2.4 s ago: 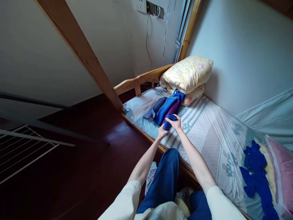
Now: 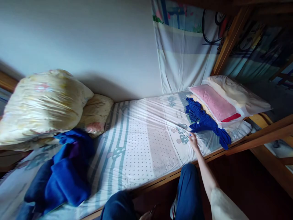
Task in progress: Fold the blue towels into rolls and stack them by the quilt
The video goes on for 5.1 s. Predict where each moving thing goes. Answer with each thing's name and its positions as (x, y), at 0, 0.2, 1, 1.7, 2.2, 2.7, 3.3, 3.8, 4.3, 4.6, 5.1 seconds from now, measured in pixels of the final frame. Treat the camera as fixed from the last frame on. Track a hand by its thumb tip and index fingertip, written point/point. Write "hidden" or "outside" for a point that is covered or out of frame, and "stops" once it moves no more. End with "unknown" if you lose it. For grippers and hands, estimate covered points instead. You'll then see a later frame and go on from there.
long blue towel: (211, 126) (172, 149) hidden hidden hidden hidden hidden hidden (110, 192) (105, 160) (136, 153)
right hand: (183, 139)/(183, 136) (152, 183)/(149, 176) outside (177, 213)/(173, 209) unknown

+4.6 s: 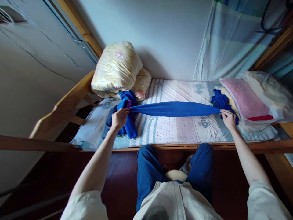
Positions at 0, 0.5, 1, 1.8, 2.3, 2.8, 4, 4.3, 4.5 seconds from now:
long blue towel: (174, 109) (173, 121) (173, 126) (170, 127) stops
left hand: (128, 111)/(129, 110) (140, 132)/(142, 133) (142, 136)/(144, 137) (161, 133)/(160, 128) (161, 133)/(160, 128) (161, 133)/(160, 128) (172, 127)/(173, 123) (151, 127)/(152, 123) (147, 129)/(148, 125)
right hand: (221, 112)/(218, 110) (204, 131)/(201, 131) (205, 136)/(202, 136) (173, 129)/(174, 123) (200, 128)/(202, 124) (180, 128)/(183, 123) (176, 131)/(178, 125) stops

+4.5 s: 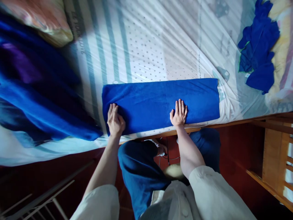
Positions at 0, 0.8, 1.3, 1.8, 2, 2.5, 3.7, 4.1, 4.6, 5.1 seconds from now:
long blue towel: (161, 104) (163, 104) (164, 103) (164, 102) (163, 103) (159, 104) (154, 100) (154, 101) (152, 99) (158, 100)
left hand: (120, 114)/(119, 105) (139, 100)/(135, 89) (111, 87)/(110, 80) (145, 104)/(139, 96) (156, 113)/(150, 102) stops
right hand: (173, 110)/(176, 100) (173, 110)/(176, 100) (172, 110)/(175, 100) (172, 111)/(175, 101) (172, 110)/(175, 101) (174, 110)/(176, 100) (204, 86)/(207, 78) (208, 81)/(210, 76) (162, 84)/(164, 79) (163, 86)/(166, 82)

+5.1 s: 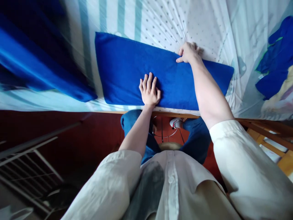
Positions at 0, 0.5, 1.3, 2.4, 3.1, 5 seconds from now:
long blue towel: (165, 76) (169, 81) (168, 79) (189, 134) outside (184, 88)
left hand: (160, 88)/(157, 76) (180, 119)/(176, 110) (174, 104)/(174, 109) (144, 150)/(142, 144) unknown
right hand: (173, 61)/(179, 57) (176, 62)/(178, 57) (176, 62)/(180, 57) (233, 103)/(239, 96) outside (195, 111)/(195, 108)

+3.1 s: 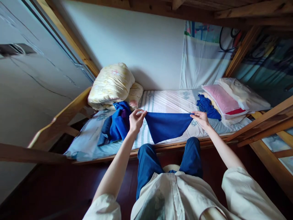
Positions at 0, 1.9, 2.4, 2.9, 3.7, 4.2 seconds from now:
left hand: (148, 110)/(144, 112) (158, 136)/(158, 137) (159, 136)/(158, 138) (159, 137)/(156, 142) (156, 122)/(158, 126) unknown
right hand: (189, 116)/(191, 113) (179, 135)/(179, 135) (181, 136)/(180, 136) (180, 141)/(180, 140) (177, 125)/(177, 125) (177, 120)/(177, 119)

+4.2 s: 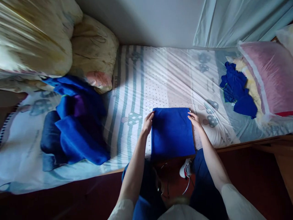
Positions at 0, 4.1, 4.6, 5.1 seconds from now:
right hand: (187, 115)/(187, 112) (191, 140)/(192, 138) stops

